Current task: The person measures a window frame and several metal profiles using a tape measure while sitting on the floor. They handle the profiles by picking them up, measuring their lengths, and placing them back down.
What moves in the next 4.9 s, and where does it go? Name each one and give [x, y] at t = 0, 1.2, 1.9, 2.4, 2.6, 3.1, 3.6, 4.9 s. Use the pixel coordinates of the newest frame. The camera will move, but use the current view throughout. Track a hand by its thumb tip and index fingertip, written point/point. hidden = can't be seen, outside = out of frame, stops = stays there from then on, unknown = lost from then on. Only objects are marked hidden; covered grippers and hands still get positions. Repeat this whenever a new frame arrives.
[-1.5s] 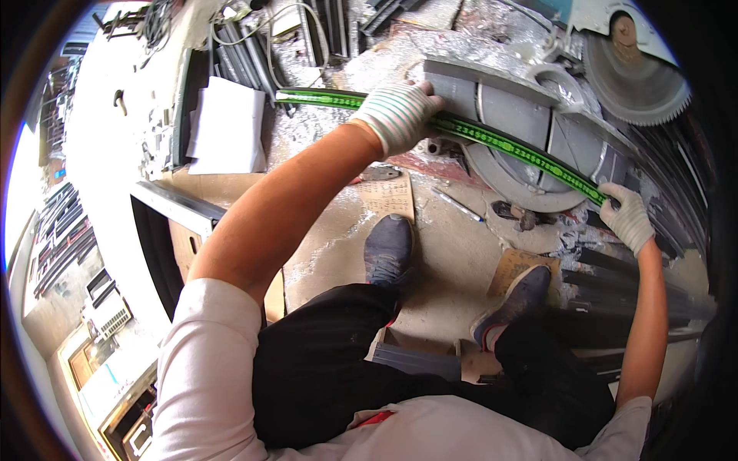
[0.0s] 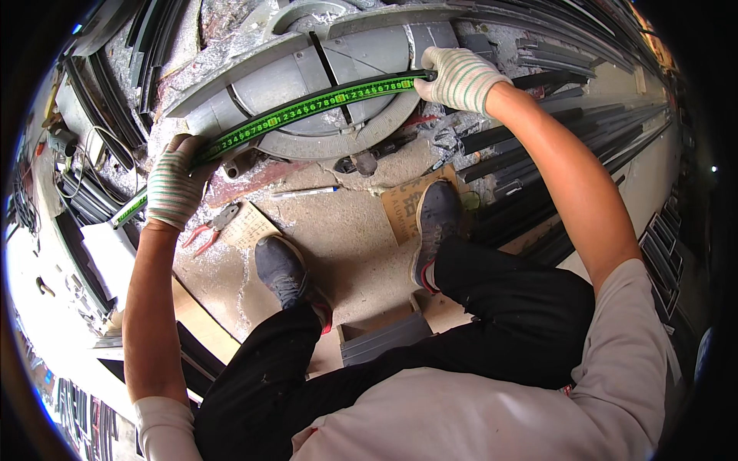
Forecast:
green tape measure: [277, 119] [275, 120] [268, 123] [245, 136] [245, 137] [289, 116] [270, 124] [286, 116]
long black metal profile: [274, 111] [272, 113] [265, 115] [242, 128] [242, 129] [285, 107] [268, 116] [282, 108]
left hand: [213, 162]/[208, 142] [202, 170]/[195, 149] [199, 176]/[196, 153] [207, 172]/[200, 149] [208, 170]/[201, 147] [296, 156]/[292, 109] [388, 139]/[378, 86] [382, 141]/[380, 84]
right hand: [420, 83]/[433, 62] [403, 85]/[409, 67] [400, 82]/[407, 64] [410, 82]/[413, 68] [412, 82]/[416, 68] [404, 85]/[412, 68] [402, 86]/[408, 67] [455, 89]/[460, 85]

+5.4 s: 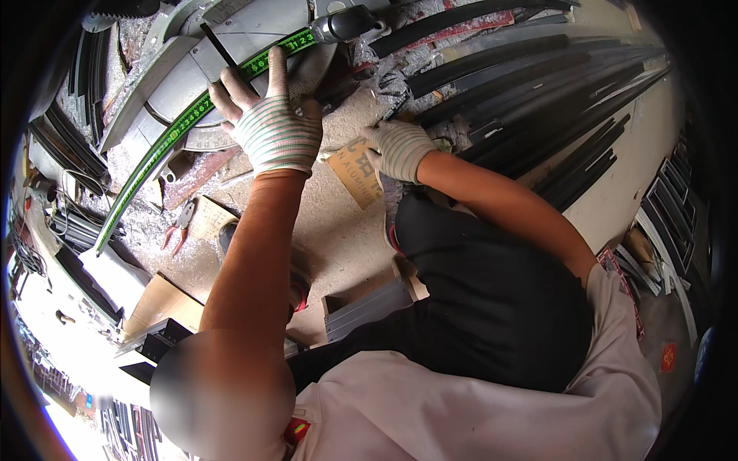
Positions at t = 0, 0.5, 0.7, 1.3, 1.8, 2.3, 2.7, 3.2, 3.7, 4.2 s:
green tape measure: [198, 109] [197, 109] [200, 107] [200, 109] [200, 107] [203, 106] [184, 122] [172, 135] [182, 127] [184, 125]
long black metal profile: [194, 104] [193, 103] [196, 101] [196, 104] [197, 101] [200, 99] [180, 116] [168, 130] [177, 122] [179, 119]
white marker pen with blue end: [251, 174] [251, 174] [251, 174] [251, 174] [251, 174] [251, 174] [251, 174] [251, 174] [254, 190] hidden
right hand: [370, 148]/[374, 134] [358, 155]/[364, 146] [351, 163]/[357, 153] [339, 137]/[324, 115] [341, 127]/[325, 99] [347, 124]/[332, 94] [339, 147]/[328, 130] [298, 165]/[288, 157] [263, 180]/[254, 172] [327, 188]/[315, 179]

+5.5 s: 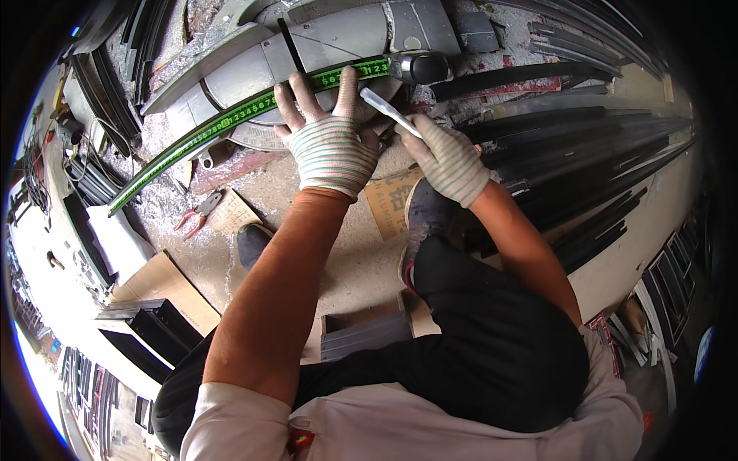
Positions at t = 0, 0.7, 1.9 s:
white marker pen with blue end: [392, 113] [387, 139] [400, 122]
right hand: [404, 135]/[408, 134] [401, 145]/[398, 126] [382, 127]/[389, 118]

